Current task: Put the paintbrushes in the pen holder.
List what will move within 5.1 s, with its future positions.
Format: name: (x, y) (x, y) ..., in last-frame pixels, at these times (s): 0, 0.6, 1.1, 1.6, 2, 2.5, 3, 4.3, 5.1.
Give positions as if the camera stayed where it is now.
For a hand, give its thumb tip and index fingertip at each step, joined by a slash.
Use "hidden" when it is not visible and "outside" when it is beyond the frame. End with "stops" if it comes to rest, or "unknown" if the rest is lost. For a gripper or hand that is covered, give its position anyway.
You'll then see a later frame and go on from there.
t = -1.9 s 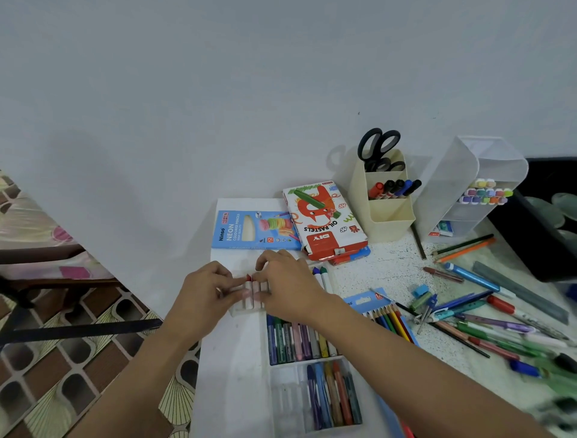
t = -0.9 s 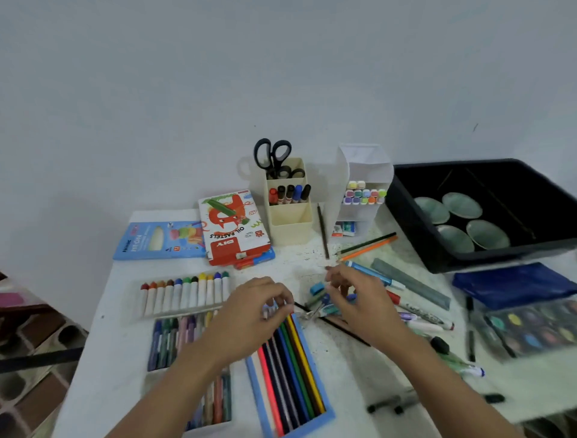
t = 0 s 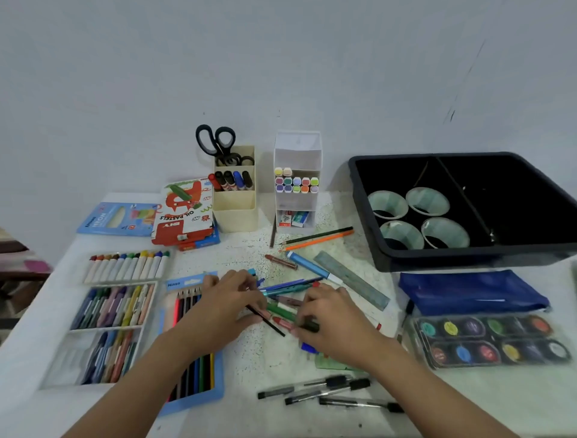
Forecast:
pink oil pastel: (283, 323) (281, 312) (267, 260) (143, 296) (65, 353) (71, 357) (73, 358) hidden (83, 365)
tan oil pastel: (253, 301) (241, 285) (228, 269) (32, 310) (30, 357) (46, 360) (61, 364) hidden (73, 370)
blue-capped white marker: (311, 349) (311, 349) (311, 349) (311, 349) (311, 349) (311, 349) (311, 349) (311, 349) (335, 356)
left hand: (262, 320)/(266, 309) (267, 314)/(272, 314) (228, 274)/(232, 268) (49, 304)/(52, 309) (47, 353)/(60, 348) (60, 380)/(84, 362) (64, 383)/(72, 355) (74, 363)/(78, 352) (323, 357)/(320, 335)
right hand: (288, 326)/(294, 323) (281, 313)/(291, 318) (268, 259)/(268, 253) (147, 295)/(152, 280) (78, 336)/(77, 334) (76, 344)/(85, 329) (70, 354)/(87, 324) (91, 345)/(96, 329) (349, 369)/(349, 350)

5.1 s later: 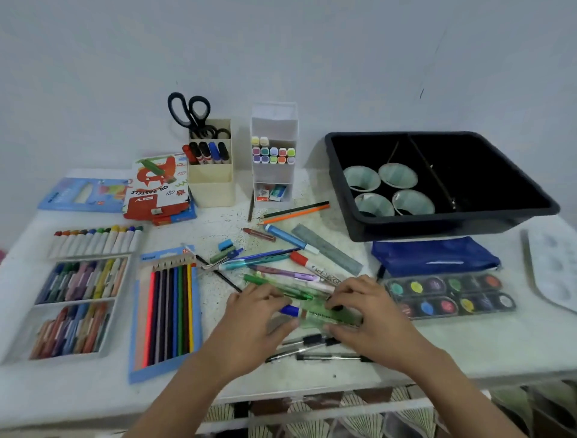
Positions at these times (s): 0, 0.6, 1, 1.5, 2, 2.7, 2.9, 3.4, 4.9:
blue-capped white marker: (311, 317) (297, 294) (256, 257) (259, 196) (211, 200) (158, 95) (171, 116) (177, 127) (204, 104)
red-capped white marker: (314, 268) (314, 268) (314, 268) (306, 250) (276, 202) (199, 91) (200, 107) (196, 132) (175, 139)
left hand: (300, 317)/(297, 299) (277, 287)/(281, 280) (264, 229)/(258, 232) (228, 203)/(226, 204) (231, 219)/(230, 204) (174, 105)/(174, 98) (183, 127)/(181, 119) (192, 127)/(193, 122) (176, 134)/(176, 130)
right hand: (324, 325)/(325, 310) (315, 304)/(319, 289) (312, 283)/(316, 278) (315, 245)/(308, 238) (273, 187)/(275, 183) (190, 75)/(198, 63) (192, 99)/(197, 89) (196, 127)/(195, 126) (202, 94)/(207, 93)

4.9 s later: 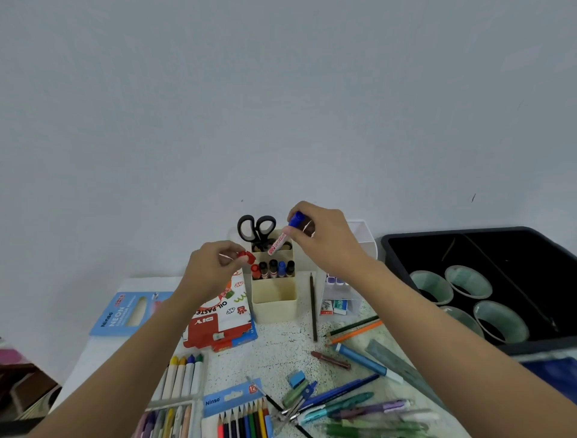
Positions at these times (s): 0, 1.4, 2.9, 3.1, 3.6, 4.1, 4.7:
blue-capped white marker: (286, 235) (267, 262) stops
red-capped white marker: (242, 257) (252, 257) stops
green pen: (370, 432) (370, 432) (370, 432) outside (389, 398) (462, 373) outside
purple and white pen: (371, 408) (371, 408) (371, 408) (379, 407) (392, 393) (547, 366) outside
left hand: (246, 255)/(245, 250) (253, 255)/(256, 251) outside/(386, 437) outside (390, 415)/(397, 412) (465, 372)/(456, 358) outside
right hand: (284, 226)/(288, 223) (278, 245)/(265, 241) (425, 416)/(413, 411) (413, 409)/(395, 405) (406, 386)/(405, 393) outside/(573, 364) outside

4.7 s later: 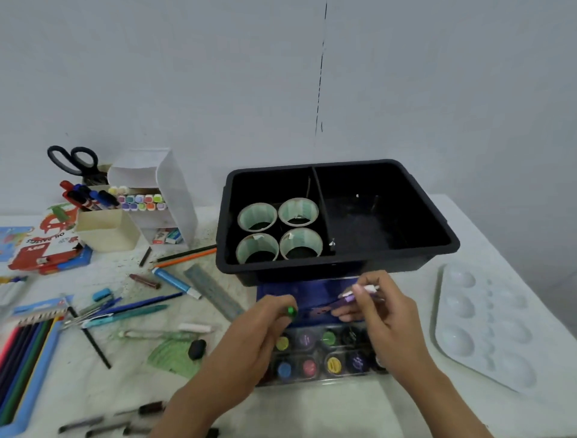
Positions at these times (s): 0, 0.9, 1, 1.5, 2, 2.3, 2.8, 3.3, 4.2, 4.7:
purple and white pen: (346, 300) (321, 301) (318, 301) (306, 301) (306, 301) (306, 301) hidden hidden hidden hidden
teal pen: (124, 315) (124, 315) (124, 315) (124, 315) (124, 315) (124, 315) (129, 311) (108, 271) (326, 310) (309, 312)
pale green pen: (155, 334) (155, 334) (155, 334) (155, 334) (155, 334) (155, 334) (138, 328) (180, 273) (318, 301) (313, 299)
blue zippered pencil pouch: (317, 301) (308, 298) (307, 297) (311, 300) (326, 307) (316, 308) (316, 308) (316, 308) (314, 301) (303, 303)
left hand: (287, 315)/(303, 311) (264, 311)/(292, 283) (264, 303)/(295, 272) (268, 292)/(288, 290) (203, 310)/(220, 297) (107, 325)/(114, 316) (114, 319)/(125, 310) (105, 292)/(104, 290) (288, 316)/(299, 306) (292, 315)/(287, 310)
right hand: (356, 289)/(353, 292) (338, 302)/(331, 297) (345, 302)/(334, 288) (356, 303)/(346, 292) (283, 315)/(272, 303) (184, 324)/(177, 318) (152, 331)/(148, 325) (173, 281)/(171, 277) (341, 314)/(327, 299) (323, 306)/(323, 303)

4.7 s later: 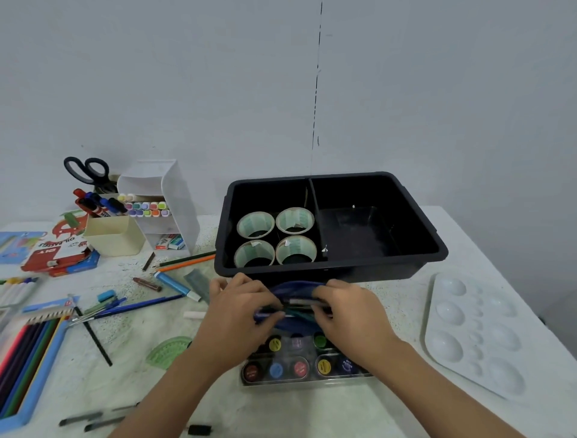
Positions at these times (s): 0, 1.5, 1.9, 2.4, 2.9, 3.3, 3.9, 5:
teal pen: (299, 313) (269, 315) hidden hidden hidden hidden hidden hidden
green protractor: (169, 353) (179, 353) (206, 286) (305, 318) (296, 308) (291, 308) (283, 308) (283, 308)
small black sharpener: hidden (192, 329) (268, 308) (324, 308) (318, 307) (314, 307) (309, 306) (309, 306)
blue and metal drawing compass: (99, 310) (99, 310) (99, 310) (99, 310) (99, 310) (99, 310) hidden (110, 301)
translucent gray ruler: (199, 285) (199, 285) (199, 285) (199, 285) (199, 285) (199, 285) (199, 285) (188, 276)
blue zippered pencil pouch: (296, 306) (307, 312) (307, 312) (305, 304) (303, 307) (290, 308) (305, 310) (305, 310)
left hand: (284, 317)/(279, 312) (173, 367)/(174, 335) (197, 296)/(192, 288) (291, 320)/(295, 318) (290, 305)/(276, 308) (272, 308)/(271, 307) (107, 314)/(110, 311) (100, 295)/(100, 298)
right hand: (314, 309)/(315, 306) (180, 337)/(185, 328) (254, 311)/(257, 303) (322, 317)/(314, 301) (322, 308)/(316, 310) (292, 305)/(289, 305) (171, 304)/(166, 295) (196, 282)/(191, 273)

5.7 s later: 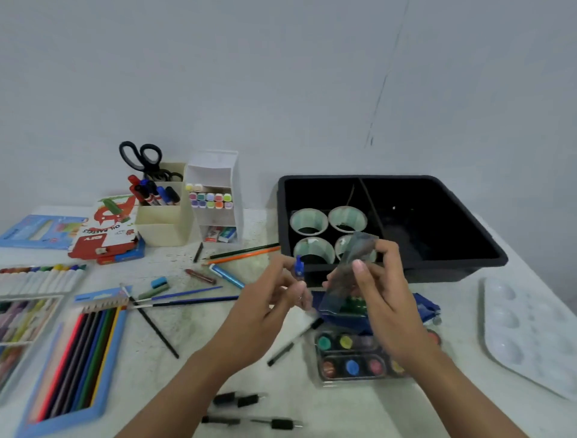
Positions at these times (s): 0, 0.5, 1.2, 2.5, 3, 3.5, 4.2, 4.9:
translucent gray ruler: (348, 272) (392, 296) hidden hidden hidden hidden hidden hidden
blue zippered pencil pouch: (370, 312) (369, 314) (349, 299) (372, 299) (370, 305) stops
black and clear ballpoint pen: (231, 404) (231, 404) (231, 404) (231, 404) (231, 404) (196, 377) (181, 300) (59, 195)
black and clear ballpoint pen: (250, 422) (250, 422) (250, 422) (250, 422) (238, 416) (232, 376) (216, 274) (158, 206)
left hand: (301, 283)/(306, 278) (364, 307)/(370, 296) (336, 304)/(343, 275) (306, 302)/(318, 292) (200, 417)/(208, 390) (187, 374)/(196, 370) (174, 303)/(181, 303) (68, 183)/(74, 185)
right hand: (359, 261)/(353, 252) (399, 297)/(385, 281) (378, 317)/(358, 298) (346, 308)/(338, 305) (244, 428)/(248, 406) (222, 382)/(230, 379) (212, 284)/(217, 288) (132, 200)/(129, 195)

